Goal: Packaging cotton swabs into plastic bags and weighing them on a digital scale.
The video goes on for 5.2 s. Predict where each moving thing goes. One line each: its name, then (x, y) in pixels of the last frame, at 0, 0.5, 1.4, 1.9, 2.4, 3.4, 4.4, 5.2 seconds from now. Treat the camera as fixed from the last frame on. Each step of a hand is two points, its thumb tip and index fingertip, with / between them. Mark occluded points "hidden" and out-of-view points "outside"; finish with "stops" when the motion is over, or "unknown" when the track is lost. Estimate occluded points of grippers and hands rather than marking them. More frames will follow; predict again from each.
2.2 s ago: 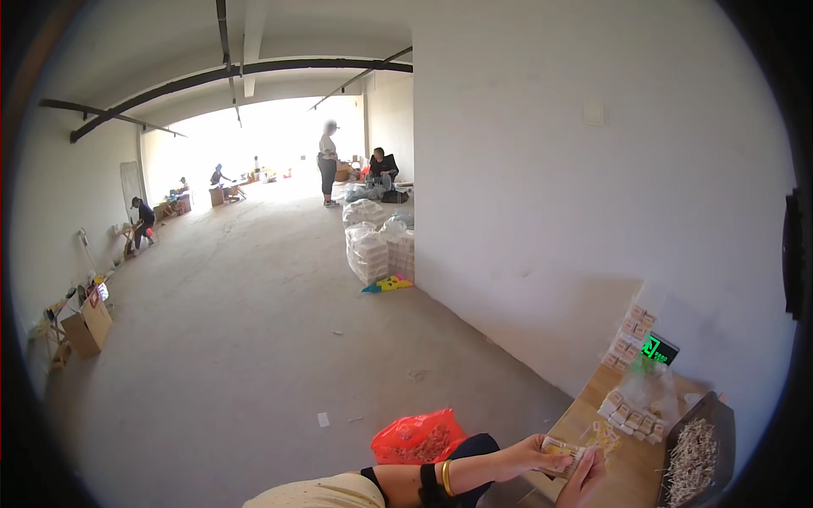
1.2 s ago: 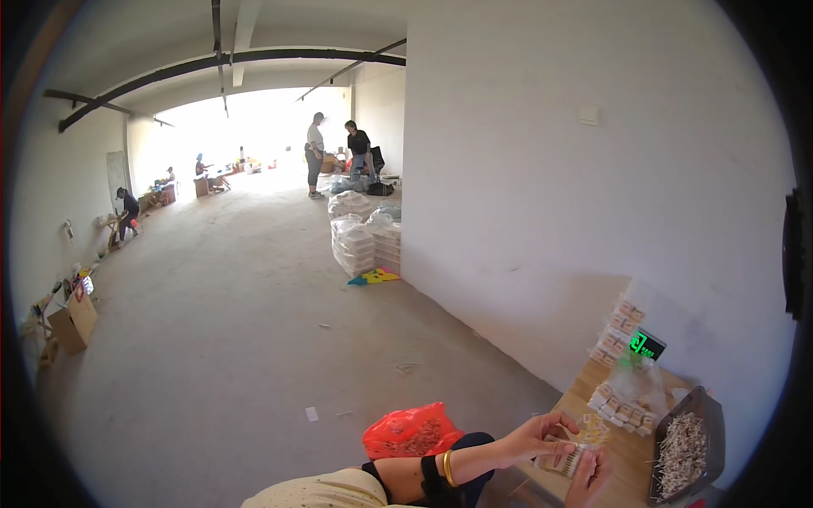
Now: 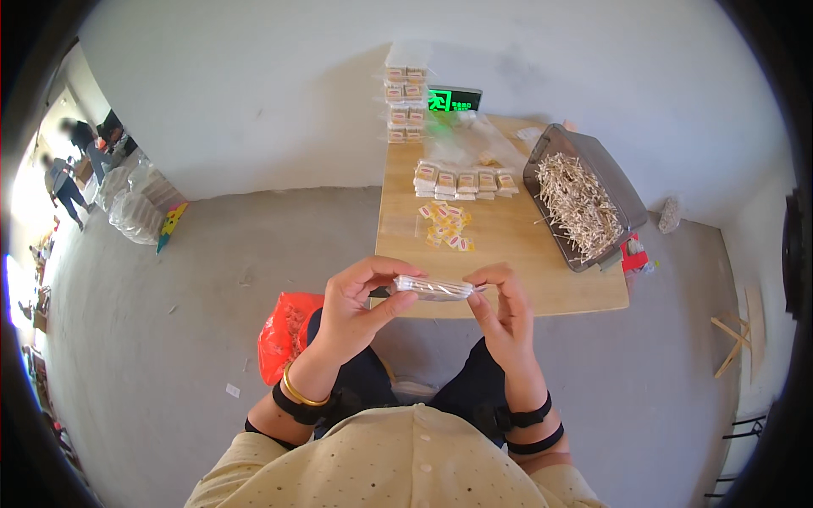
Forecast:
filled cotton swab packet with yellow label: (434, 288) (431, 289) (444, 309) (447, 318) (450, 330) (443, 332) (441, 333) (433, 337)
left hand: (412, 296)/(414, 273) (410, 292)/(410, 266) (456, 322)/(456, 283) (429, 327)/(432, 301) (428, 333)/(430, 315) (422, 338)/(433, 315) (412, 342)/(427, 308) (414, 338)/(422, 319)
right hand: (469, 292)/(470, 283) (470, 286)/(466, 282) (443, 315)/(446, 288) (439, 320)/(441, 287) (445, 341)/(452, 315) (441, 344)/(445, 315) (443, 348)/(442, 319) (435, 348)/(433, 324)

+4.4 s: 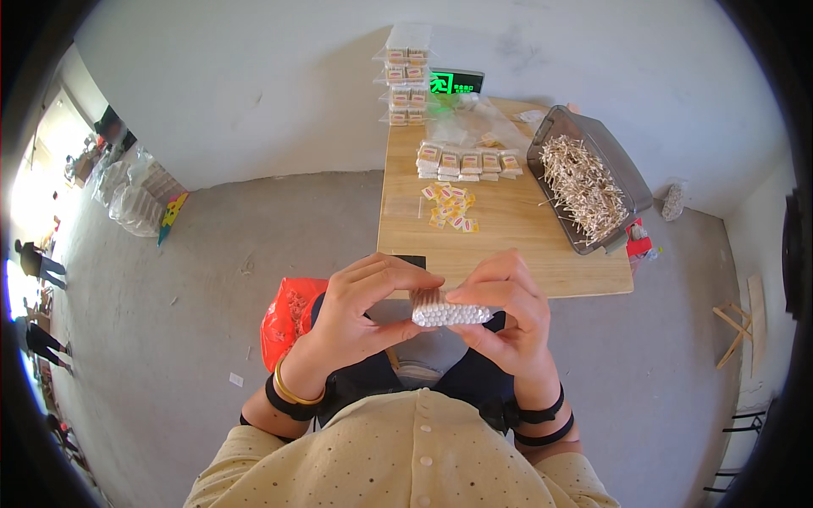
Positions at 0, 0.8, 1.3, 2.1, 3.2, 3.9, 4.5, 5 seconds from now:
filled cotton swab packet with yellow label: (450, 311) (441, 316) (438, 317) (429, 252) (388, 278) (412, 305) (412, 320) (425, 344)
left hand: (419, 323)/(434, 285) (420, 318)/(430, 296) (426, 316)/(431, 291) (397, 267)/(382, 266) (348, 254)/(371, 258) (387, 314)/(384, 309) (399, 332)/(386, 310) (426, 369)/(416, 343)
right hand: (452, 327)/(451, 296) (443, 328)/(441, 301) (443, 332)/(438, 305) (457, 248)/(449, 227) (414, 249)/(405, 252) (440, 288)/(432, 281) (424, 343)/(423, 328) (430, 352)/(427, 328)

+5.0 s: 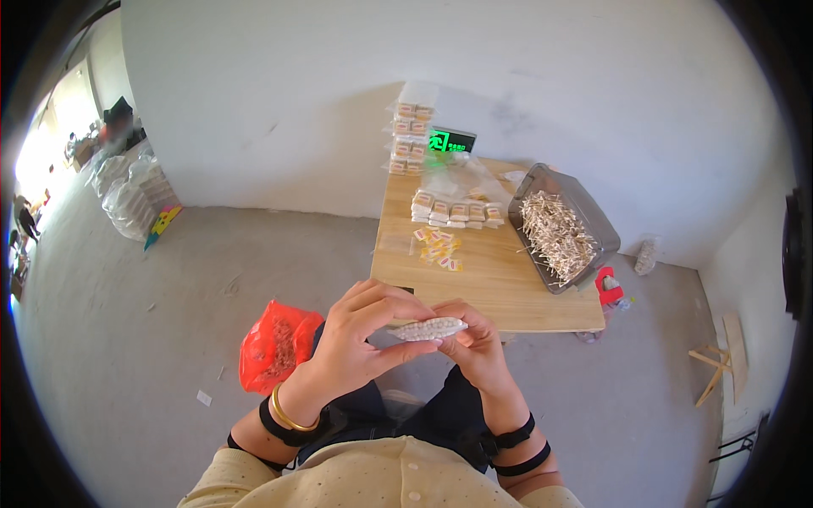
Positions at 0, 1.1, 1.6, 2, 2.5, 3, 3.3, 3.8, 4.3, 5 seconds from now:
filled cotton swab packet with yellow label: (428, 329) (436, 345) (445, 341) (439, 347) (436, 328) (430, 340) (435, 342) (447, 346) (448, 345) (430, 348)
left hand: (430, 347)/(426, 316) (432, 350)/(436, 321) (424, 351)/(425, 327) (422, 360)/(429, 338) (422, 346)/(424, 311) (431, 352)/(436, 325) (426, 350)/(436, 322) (430, 357)/(432, 329) (426, 361)/(428, 334) (415, 344)/(417, 323)
right hand: (428, 343)/(428, 321) (446, 356)/(449, 332) (441, 351)/(452, 327) (447, 360)/(450, 337) (448, 343)/(459, 321) (434, 351)/(448, 309) (436, 355)/(442, 323) (446, 356)/(456, 330) (441, 361)/(452, 337) (436, 345)/(438, 330)

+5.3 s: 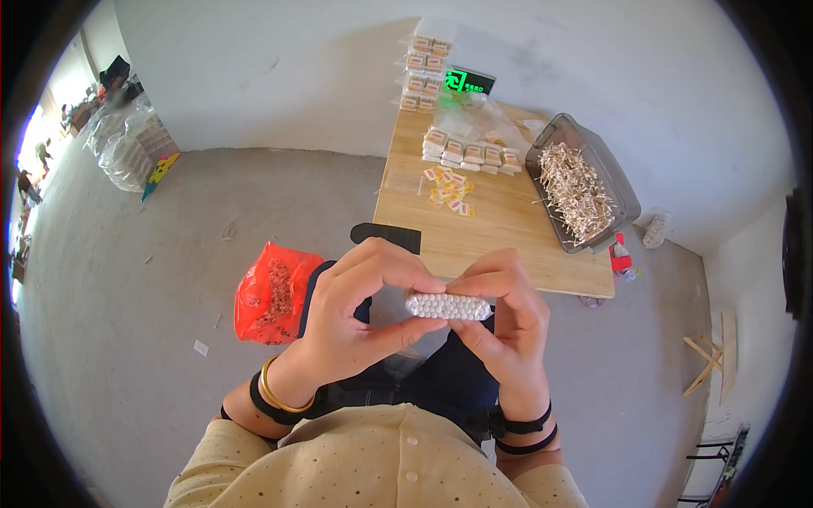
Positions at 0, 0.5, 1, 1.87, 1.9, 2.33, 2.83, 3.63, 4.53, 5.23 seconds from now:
filled cotton swab packet with yellow label: (448, 306) (445, 325) (442, 326) (449, 318) (447, 319) (453, 315) (409, 239) (432, 221) (460, 144) (460, 144)
small empty clear plastic bag: (405, 183) (405, 183) (405, 183) (405, 183) (405, 183) (405, 183) (405, 183) (405, 183) (411, 176) (411, 211)
left hand: (434, 322)/(432, 287) (430, 330)/(431, 308) (430, 330)/(427, 309) (434, 329)/(443, 293) (432, 328)/(441, 293) (438, 323)/(449, 288) (410, 246)/(414, 228) (415, 229)/(418, 229) (404, 198)/(402, 183) (416, 213)/(409, 205)
right hand: (449, 321)/(453, 289) (452, 334)/(452, 302) (450, 337)/(449, 305) (456, 328)/(459, 300) (456, 329)/(457, 300) (460, 329)/(458, 297) (423, 282)/(434, 246) (448, 211)/(446, 218) (463, 148)/(476, 148) (426, 209)/(427, 212)

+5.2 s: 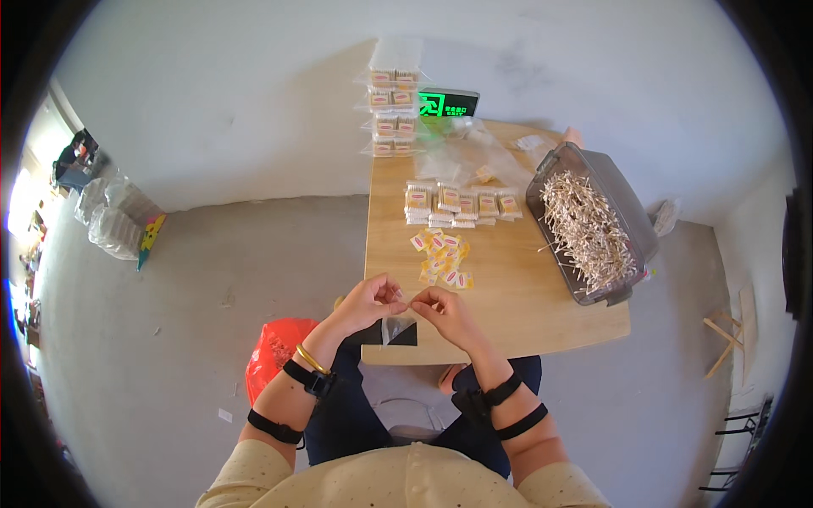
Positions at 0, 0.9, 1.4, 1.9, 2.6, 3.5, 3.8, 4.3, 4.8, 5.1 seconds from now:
small empty clear plastic bag: (396, 320) (389, 355) (377, 355) (328, 335) (352, 329) stops
handful of loose cotton swabs: hidden hidden hidden hidden hidden hidden (585, 234) (586, 223) (522, 261) (511, 264)
left hand: (405, 307)/(397, 295) (405, 360)/(390, 312) (392, 373)/(382, 334) (337, 346)/(331, 319) (359, 344)/(364, 309) (445, 338)/(444, 308) stops
right hand: (415, 303)/(417, 301) (402, 343)/(409, 346) (390, 351)/(396, 353) (411, 354)/(410, 361) (409, 358)/(409, 364) (525, 296)/(532, 289) (569, 252)/(582, 224) (576, 233)/(578, 217) (513, 281)/(512, 268) (503, 311)/(511, 288)

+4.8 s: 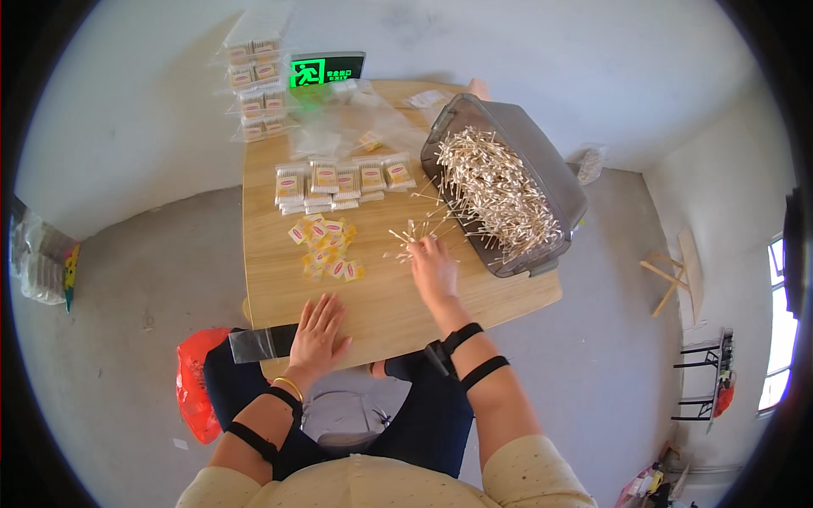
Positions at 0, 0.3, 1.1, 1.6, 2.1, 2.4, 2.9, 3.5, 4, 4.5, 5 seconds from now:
small pinch of cotton swabs: hidden hidden (389, 242) (372, 273) (359, 304) (365, 302) (369, 312) (361, 316) (364, 310) stops
right hand: (415, 259)/(411, 244) (407, 294)/(412, 269) (394, 258)/(388, 254) (375, 272)/(377, 269) (381, 313)/(383, 287) (379, 309)/(381, 300) (400, 304)/(401, 302) (369, 301)/(367, 298) (380, 327)/(383, 313) (365, 318)/(366, 310) (374, 311)/(370, 300)

